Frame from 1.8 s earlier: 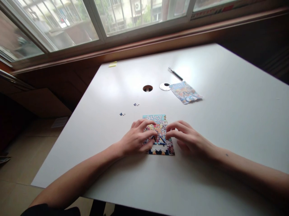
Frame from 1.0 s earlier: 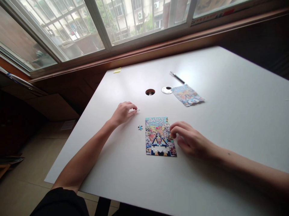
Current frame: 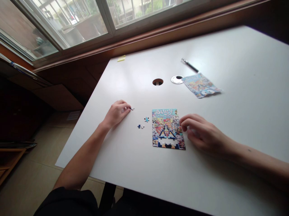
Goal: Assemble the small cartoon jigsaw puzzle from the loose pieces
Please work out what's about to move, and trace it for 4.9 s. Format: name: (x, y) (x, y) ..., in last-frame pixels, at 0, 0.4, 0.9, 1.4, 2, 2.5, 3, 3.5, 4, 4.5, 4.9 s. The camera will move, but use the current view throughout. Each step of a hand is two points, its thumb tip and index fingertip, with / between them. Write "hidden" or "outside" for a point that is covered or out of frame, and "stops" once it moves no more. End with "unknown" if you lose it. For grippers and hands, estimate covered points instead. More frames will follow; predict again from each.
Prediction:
navy and white puzzle piece: (141, 127) (141, 127) (141, 127) (141, 127) (141, 127) (143, 129) (161, 141) stops
navy and white puzzle piece with dark tabs: (131, 109) (135, 113) (139, 121) stops
left hand: (130, 109)/(132, 109) (133, 114)/(134, 114) (131, 116)/(132, 117) (136, 124)/(140, 124) (139, 128)/(141, 128) (142, 130)/(143, 129) (161, 142)/(162, 140) (158, 141)/(159, 139) (155, 145)/(157, 145) (140, 118)/(143, 118) (136, 122)/(143, 117)
right hand: (191, 132)/(185, 132) (191, 132)/(185, 132) (190, 132)/(185, 132) (190, 132)/(184, 132) (190, 132)/(185, 132) (191, 133)/(184, 132) (182, 146)/(168, 139) (182, 149)/(165, 142) stops

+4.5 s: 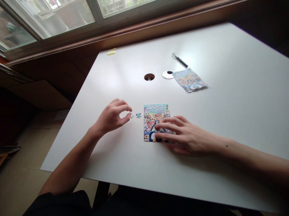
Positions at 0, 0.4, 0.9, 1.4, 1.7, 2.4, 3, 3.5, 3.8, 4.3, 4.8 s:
light blue puzzle piece: (138, 115) (138, 115) (139, 115) (146, 120) (158, 130) (161, 133) (161, 131) (161, 132) (159, 135) stops
left hand: (132, 115)/(134, 114) (128, 118)/(135, 113) (139, 117)/(140, 114) (146, 124)/(147, 118) (159, 138)/(159, 129) (156, 139)/(166, 131) (158, 135)/(159, 131) (155, 135)/(155, 134) (149, 140)/(156, 140) (150, 141)/(156, 141) (151, 144)/(160, 140)
right hand: (170, 144)/(155, 137) (170, 144)/(157, 136) (171, 134)/(167, 131) (171, 132)/(169, 129) (170, 134)/(167, 130) (166, 135)/(167, 134) (166, 135)/(164, 132) (166, 135)/(165, 132) (164, 136)/(163, 134) (164, 136)/(162, 134) (167, 134)/(162, 135)

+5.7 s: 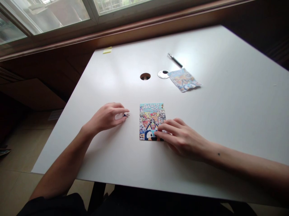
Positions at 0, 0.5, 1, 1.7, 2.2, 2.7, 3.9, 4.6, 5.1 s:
navy and white puzzle piece with dark tabs: (126, 115) (130, 116) (158, 129) (158, 131) (158, 130) (158, 130) (158, 134) stops
left hand: (125, 117)/(129, 113) (131, 118)/(135, 116) (155, 134)/(154, 129) (150, 137)/(155, 134) (153, 134)/(157, 131) (155, 135)/(157, 130) (150, 138)/(154, 139) (150, 138)/(159, 137) (150, 139)/(159, 137)
right hand: (164, 136)/(156, 135) (173, 124)/(167, 125) (163, 130)/(163, 129) (167, 132)/(166, 132) (165, 132)/(166, 134) (166, 132)/(164, 132) (165, 134)/(165, 135) (165, 134)/(165, 135) (170, 128)/(165, 131)

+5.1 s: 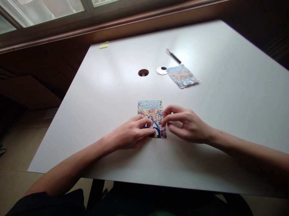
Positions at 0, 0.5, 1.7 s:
left hand: (148, 135)/(157, 134) (149, 136)/(157, 133) (151, 131)/(149, 107)
right hand: (168, 124)/(163, 127) (167, 130)/(164, 135) (180, 96)/(177, 91)

